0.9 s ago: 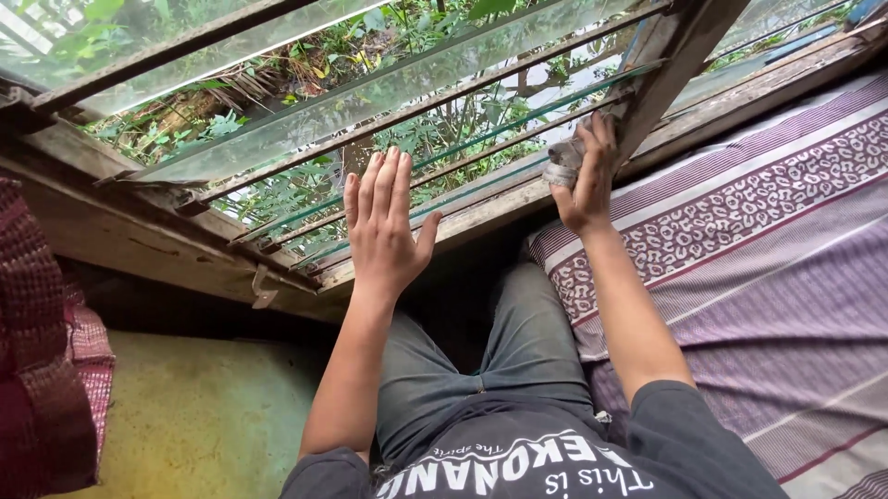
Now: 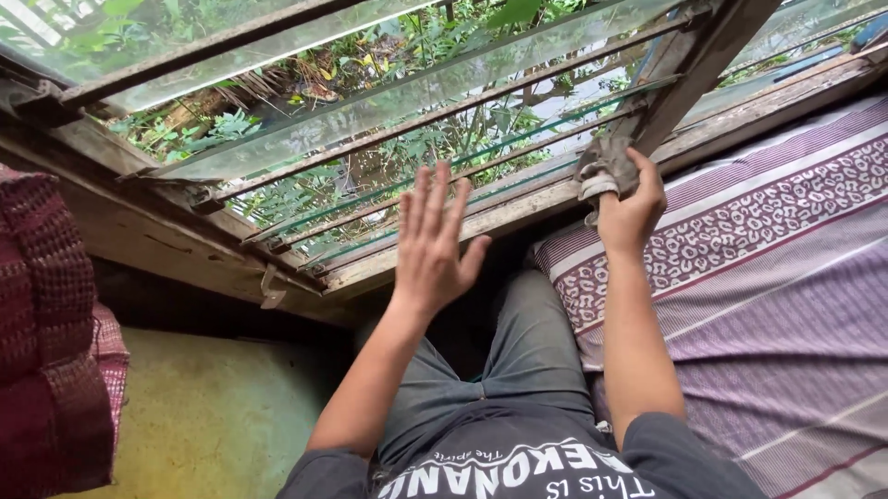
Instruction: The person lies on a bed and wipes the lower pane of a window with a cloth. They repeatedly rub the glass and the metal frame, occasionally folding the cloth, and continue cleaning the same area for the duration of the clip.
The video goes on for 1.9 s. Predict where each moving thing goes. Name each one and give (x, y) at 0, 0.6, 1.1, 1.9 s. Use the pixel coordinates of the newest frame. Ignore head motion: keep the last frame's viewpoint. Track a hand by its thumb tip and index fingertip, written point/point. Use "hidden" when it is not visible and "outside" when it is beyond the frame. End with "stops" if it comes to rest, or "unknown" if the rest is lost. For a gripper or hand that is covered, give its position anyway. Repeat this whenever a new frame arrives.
crumpled grey cloth: (605, 165) (591, 150) (596, 156) (565, 163)
left hand: (492, 233)/(468, 178) (437, 207)/(402, 160) (426, 211)/(396, 159) (426, 213)/(395, 159)
right hand: (607, 173)/(628, 152) (583, 159)/(607, 128) (605, 169)/(595, 144) (580, 176)/(561, 160)

